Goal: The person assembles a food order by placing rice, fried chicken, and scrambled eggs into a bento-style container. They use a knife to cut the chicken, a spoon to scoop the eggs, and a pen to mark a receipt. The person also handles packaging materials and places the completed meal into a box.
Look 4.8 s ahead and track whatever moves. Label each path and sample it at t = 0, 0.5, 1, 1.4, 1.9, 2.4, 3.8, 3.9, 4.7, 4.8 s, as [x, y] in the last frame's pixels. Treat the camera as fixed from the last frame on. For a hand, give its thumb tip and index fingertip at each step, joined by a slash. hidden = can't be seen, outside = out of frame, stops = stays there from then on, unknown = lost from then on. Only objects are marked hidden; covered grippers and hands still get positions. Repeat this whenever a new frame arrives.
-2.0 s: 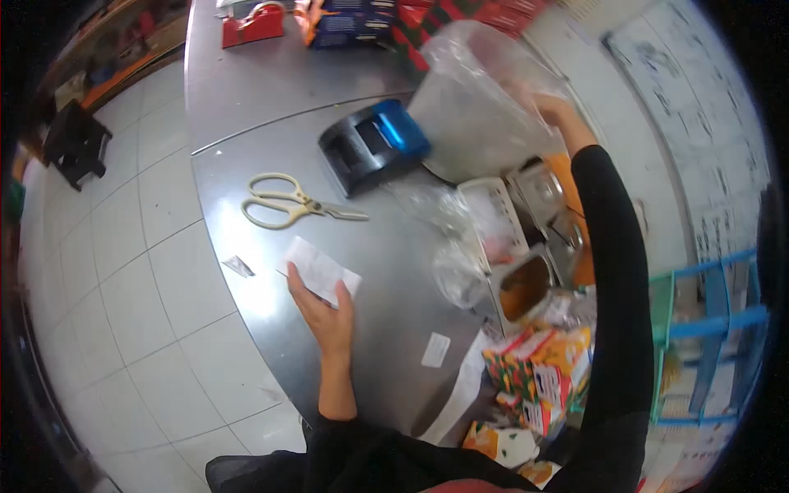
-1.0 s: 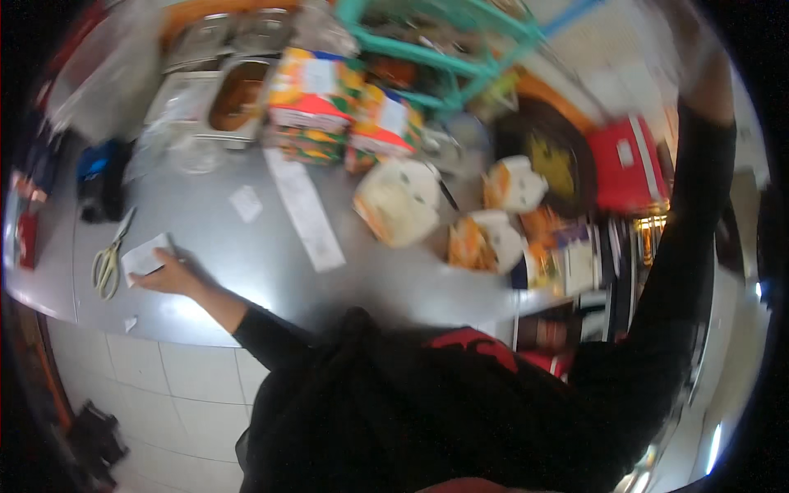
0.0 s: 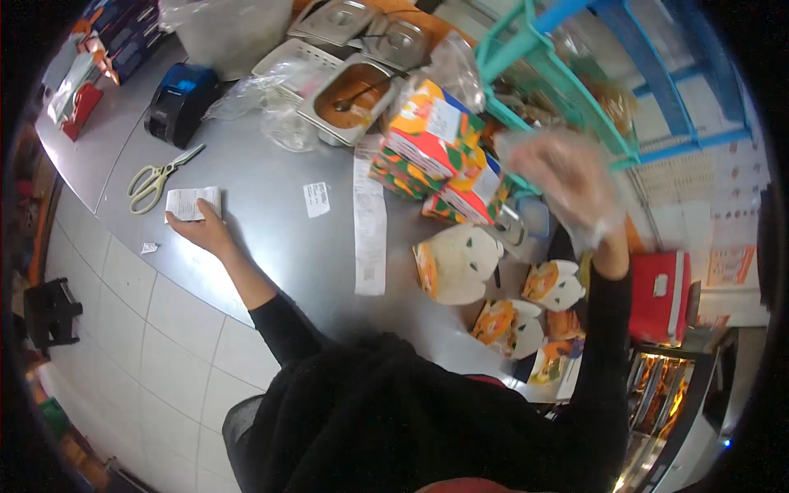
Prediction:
long white printed receipt: [194, 202] [202, 200] [207, 198] [207, 197] [206, 194] [197, 184] [548, 367] [549, 369] [506, 374] [503, 373]
small clear packet of green seasoning: hidden hidden hidden hidden [320, 33] hidden [554, 369] stops
left hand: [198, 199]/[168, 211] [207, 199]/[180, 208] [212, 198]/[185, 204] [211, 197]/[184, 204] [208, 195]/[184, 197] [213, 182]/[178, 172] [537, 384]/[559, 341] [541, 388]/[557, 340] [508, 385]/[507, 336] [504, 384]/[500, 343]
right hand: [525, 166]/[521, 161] [308, 57]/[311, 59] [319, 65]/[322, 60] [318, 69]/[322, 65] [320, 15]/[317, 12] [671, 339]/[678, 325] [537, 394]/[542, 391] [536, 394]/[541, 391] [497, 386]/[501, 372] [491, 386]/[498, 371]

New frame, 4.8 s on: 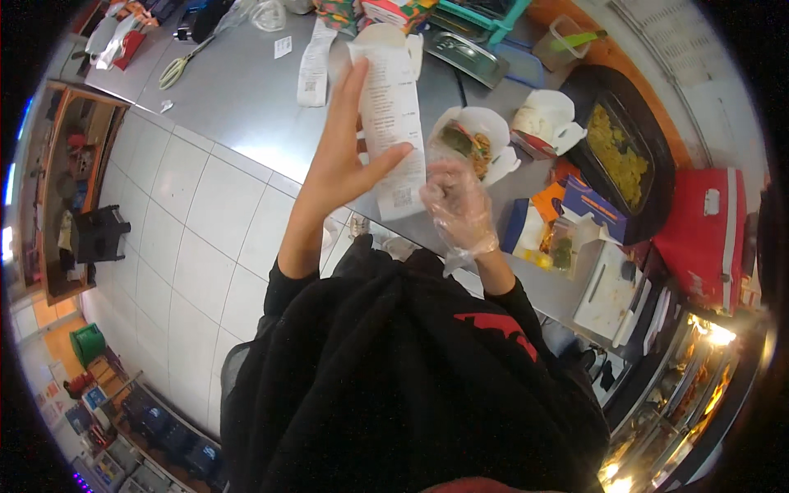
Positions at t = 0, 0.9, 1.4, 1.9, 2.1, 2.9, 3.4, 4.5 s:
long white printed receipt: [393, 129] [377, 162] stops
black pen: hidden hidden [452, 123] [424, 187] [413, 179] [428, 169] [486, 190] [414, 152]
left hand: [410, 160]/[362, 70] [387, 180]/[363, 139] [388, 188]/[366, 136] [387, 188]/[364, 138] [387, 188]/[363, 135] [389, 189]/[360, 129] [387, 186]/[356, 129] [388, 187]/[348, 127]
right hand: [425, 198]/[431, 174] [483, 95]/[486, 91] [464, 138]/[454, 124] [409, 156]/[406, 142] [401, 166]/[390, 163] [400, 170]/[403, 167] [440, 181]/[445, 174] [387, 160]/[391, 146]

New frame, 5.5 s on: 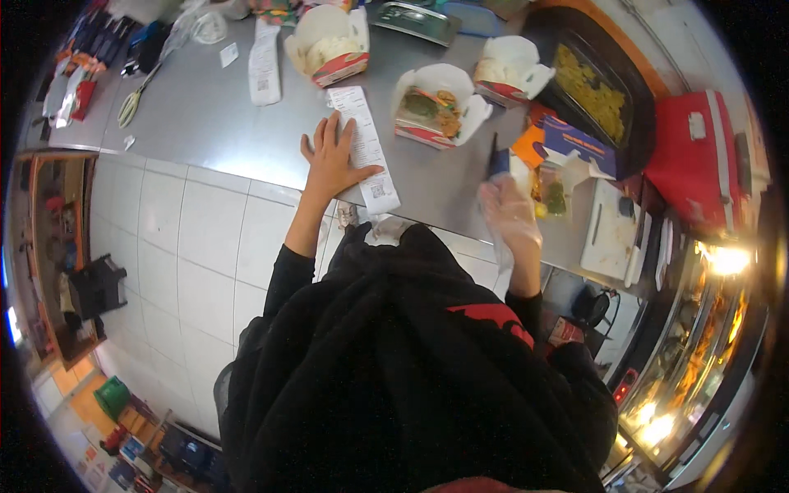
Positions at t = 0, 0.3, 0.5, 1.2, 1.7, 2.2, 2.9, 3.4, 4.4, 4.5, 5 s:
long white printed receipt: [364, 148] [382, 137] [388, 138] [386, 160] [397, 177] [397, 180] [419, 189] [429, 193] stops
black pen: [492, 158] [482, 130] [482, 130] [482, 130] [488, 123] [456, 155] [482, 205] [486, 208] [478, 209] stops
left hand: [378, 171]/[352, 122] [393, 157]/[370, 109] [395, 152]/[376, 104] [390, 149]/[367, 122] [418, 196]/[377, 158] [415, 210]/[382, 153] [427, 213]/[413, 158] [436, 225]/[425, 162] stops
right hand: [493, 192]/[499, 194] [583, 203]/[586, 202] [573, 202]/[576, 196] [607, 199]/[612, 195] [454, 146]/[475, 124] [446, 175]/[463, 176] [454, 197]/[455, 189] [460, 202]/[457, 194] [451, 205]/[450, 198] stops

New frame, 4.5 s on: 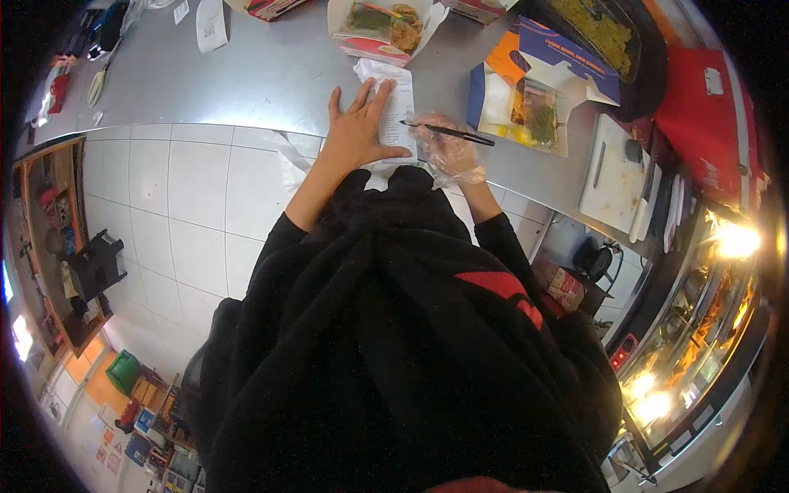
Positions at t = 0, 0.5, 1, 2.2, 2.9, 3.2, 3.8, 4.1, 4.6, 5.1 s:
long white printed receipt: [396, 116] [395, 116] [396, 115] [397, 114] [393, 114] [398, 120] [448, 111] [446, 100] [475, 71] [475, 71]
black pen: [448, 132] [451, 129] [453, 129] [453, 126] [445, 128] [448, 77] [453, 31] stops
blue and orange meal box: [535, 95] [535, 95] [535, 95] [535, 95] [535, 95] [535, 95] [531, 95] [514, 85] [509, 98] [504, 108]
left hand: [407, 154]/[390, 82] [407, 154]/[390, 82] [407, 154]/[389, 83] [408, 152]/[390, 82] [406, 153]/[389, 83] [406, 163]/[401, 92] [455, 102]/[462, 70] [451, 80]/[456, 40] [470, 80]/[480, 42] [451, 102]/[477, 77]
right hand: [418, 130]/[418, 124] [421, 130]/[420, 122] [421, 130]/[421, 123] [420, 124]/[420, 117] [411, 126]/[414, 118] [425, 105]/[437, 116] [565, 91]/[591, 90] [569, 87]/[579, 76] [554, 105]/[559, 81] [562, 124]/[557, 103]

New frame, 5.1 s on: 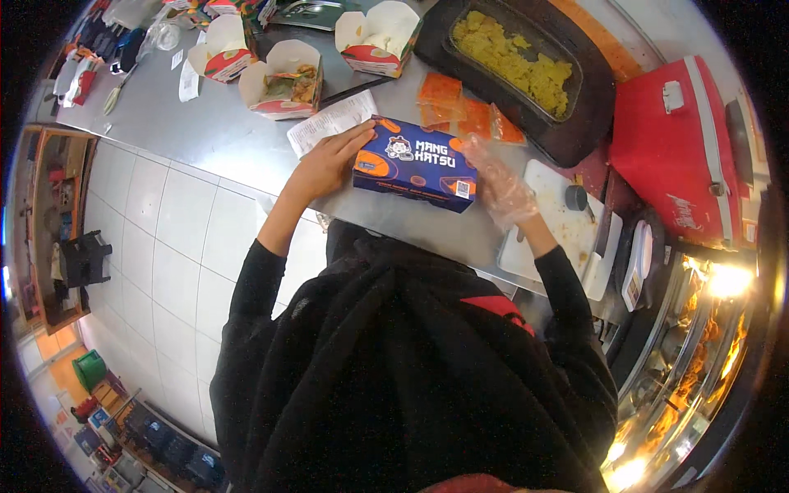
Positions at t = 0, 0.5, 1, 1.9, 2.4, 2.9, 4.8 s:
blue and orange meal box: [415, 163] [415, 164] [424, 141] [426, 143] [424, 144] [423, 148] [412, 167]
left hand: [350, 157]/[373, 132] [371, 133]/[364, 128] [351, 89]/[354, 86] [330, 95]/[333, 94] [328, 92]/[331, 91] [316, 102]/[324, 102] [349, 130]/[347, 98]
right hand: [483, 176]/[466, 151] [468, 162]/[473, 160] [494, 122]/[480, 123] [510, 124]/[495, 124] [505, 123]/[494, 116] [505, 128]/[489, 129] [435, 199]/[448, 164]

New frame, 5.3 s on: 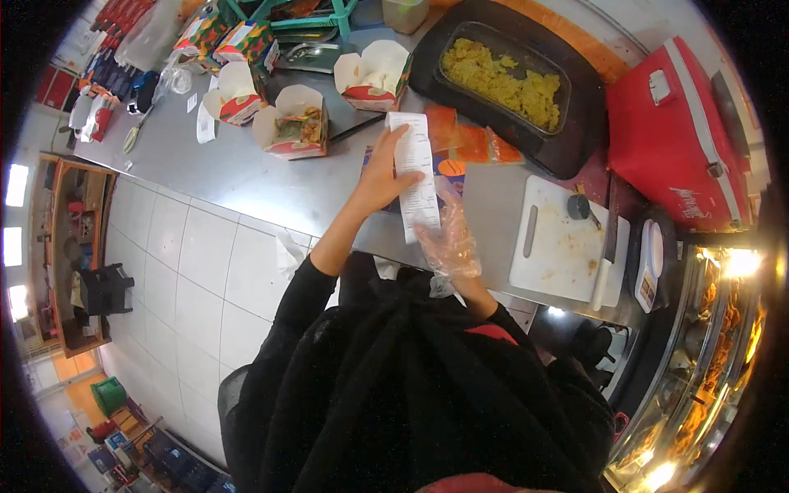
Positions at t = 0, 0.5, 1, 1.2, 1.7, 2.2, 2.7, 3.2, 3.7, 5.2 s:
long white printed receipt: [415, 175] [403, 187] [403, 187] hidden hidden hidden hidden hidden hidden hidden
blue and orange meal box: [425, 179] [394, 182] [394, 182] [394, 182] hidden hidden hidden hidden hidden hidden
left hand: [415, 174]/[401, 126] [236, 303]/[230, 301] [267, 371]/[269, 374] [211, 326]/[214, 330] [180, 322]/[184, 329] [161, 293]/[164, 296] [128, 224]/[130, 226] [122, 185]/[123, 185] [132, 152]/[131, 150] [143, 143]/[144, 141]
right hand: [418, 225]/[443, 188] [459, 202]/[487, 184] [311, 265]/[318, 259] [323, 252]/[333, 249] [170, 195]/[173, 191] [166, 195]/[169, 194] [140, 169]/[146, 165] [156, 139]/[157, 133] [145, 143]/[146, 141] [146, 159]/[149, 155]

